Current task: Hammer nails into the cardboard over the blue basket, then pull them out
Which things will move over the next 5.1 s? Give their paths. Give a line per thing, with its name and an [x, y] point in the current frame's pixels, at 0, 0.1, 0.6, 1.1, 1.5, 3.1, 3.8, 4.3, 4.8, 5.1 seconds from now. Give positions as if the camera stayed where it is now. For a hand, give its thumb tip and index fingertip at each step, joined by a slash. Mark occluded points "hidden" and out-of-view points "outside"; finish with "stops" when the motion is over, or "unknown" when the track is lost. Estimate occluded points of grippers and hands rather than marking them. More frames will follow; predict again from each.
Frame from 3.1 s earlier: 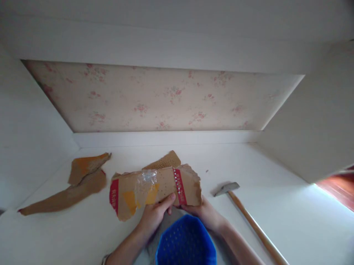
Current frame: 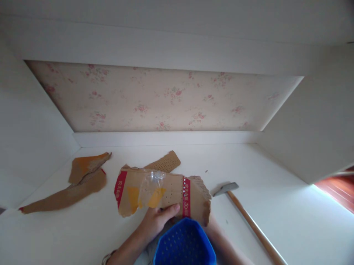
torn cardboard with red stripes and tape: [162, 194] [163, 193] [167, 191] [164, 191] [162, 189] [155, 195] [139, 186] [141, 186] [135, 187] [123, 187]
small bunch of nails: hidden hidden [185, 183] [183, 184] [182, 185] [183, 186] [191, 182] [188, 190] [182, 188] [183, 189]
left hand: [180, 205]/[182, 201] [180, 205]/[182, 205] [179, 197]/[181, 202] [179, 196]/[180, 204] [175, 190]/[175, 186] [180, 199]/[176, 211] [162, 183]/[160, 184] [161, 182]/[160, 184] [151, 179]/[149, 182] [140, 177]/[139, 179]

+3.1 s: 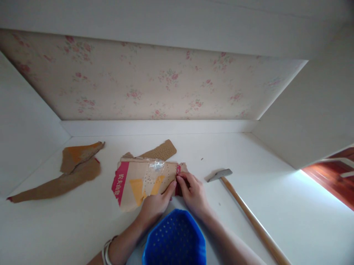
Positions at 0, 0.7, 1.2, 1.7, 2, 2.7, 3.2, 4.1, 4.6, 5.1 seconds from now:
torn cardboard with red stripes and tape: [150, 182] [133, 174] [135, 174] [128, 175] [117, 175] [135, 174] [156, 175] [159, 178] [160, 178] [162, 180]
small bunch of nails: [179, 173] [187, 169] [184, 177] [177, 175] [178, 175] hidden hidden hidden hidden hidden
left hand: [175, 185]/[172, 196] [157, 170]/[155, 172] [156, 170]/[155, 171] [146, 167]/[144, 170] [135, 164]/[133, 167] [159, 174]/[159, 174] [167, 180]/[170, 175] [171, 184]/[173, 179] stops
right hand: [177, 177]/[177, 177] [189, 169]/[189, 170] [180, 177]/[180, 178] [179, 177]/[180, 179] [184, 172]/[185, 175] [191, 170]/[187, 172] [177, 187]/[175, 175] [182, 182]/[177, 176] [183, 182]/[182, 170] unknown

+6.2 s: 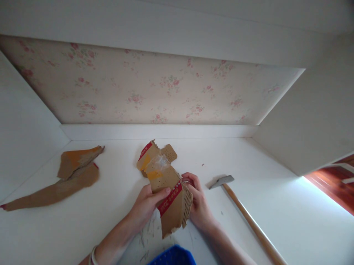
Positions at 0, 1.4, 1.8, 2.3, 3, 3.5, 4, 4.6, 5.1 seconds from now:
torn cardboard with red stripes and tape: [165, 185] hidden [154, 177] [138, 174] [141, 174] [156, 182] [160, 185] [160, 185] [157, 182]
right hand: [181, 193]/[176, 197] [191, 185]/[189, 176] [180, 189]/[175, 188] [190, 180]/[185, 182] [186, 186]/[179, 185] [183, 190]/[178, 179] [181, 193]/[177, 193] [181, 193]/[176, 190] [182, 188]/[177, 185]

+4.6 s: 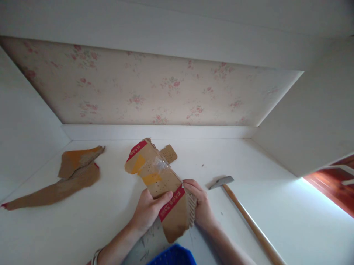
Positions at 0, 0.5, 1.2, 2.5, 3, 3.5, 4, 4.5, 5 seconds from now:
torn cardboard with red stripes and tape: [160, 185] [157, 182] [132, 177] hidden [185, 224] [177, 235] [178, 235] stops
left hand: [173, 191]/[174, 185] [173, 189]/[173, 184] [142, 179]/[142, 173] unknown
right hand: [181, 193]/[176, 190] [182, 188]/[177, 185] [181, 183]/[181, 182] [231, 264]/[223, 217] [253, 232]/[239, 217] [235, 231]/[224, 221] [238, 231]/[227, 219] [239, 228]/[229, 218] [238, 227]/[228, 216]

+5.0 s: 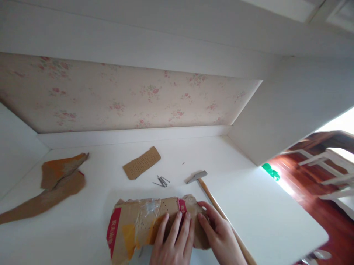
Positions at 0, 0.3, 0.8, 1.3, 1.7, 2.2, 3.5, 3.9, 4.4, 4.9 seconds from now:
single steel nail: hidden hidden hidden [166, 178] [174, 166] [195, 197] [183, 200] stops
left hand: [189, 235]/[193, 221] [192, 236]/[193, 222] [192, 236]/[194, 222] [191, 236]/[194, 223] [192, 241]/[193, 222] [190, 239]/[195, 221] [192, 242]/[194, 229] [189, 238]/[193, 227] [188, 238]/[193, 228] [195, 242]/[193, 228]
right hand: [199, 212]/[196, 204] [199, 194]/[195, 201] [166, 180]/[166, 175] [165, 181]/[164, 176] [174, 171]/[174, 169] [198, 200]/[192, 199] [186, 198]/[181, 206] stops

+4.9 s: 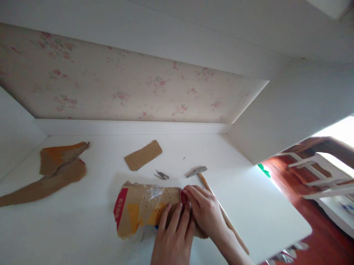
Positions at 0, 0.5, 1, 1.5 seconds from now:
left hand: [195, 230]/[194, 218] [186, 193]/[187, 190] [186, 191]/[190, 190] [185, 190]/[188, 192]
right hand: [187, 191]/[182, 196] [188, 194]/[181, 196] [188, 193]/[182, 195] [218, 196]/[215, 190]

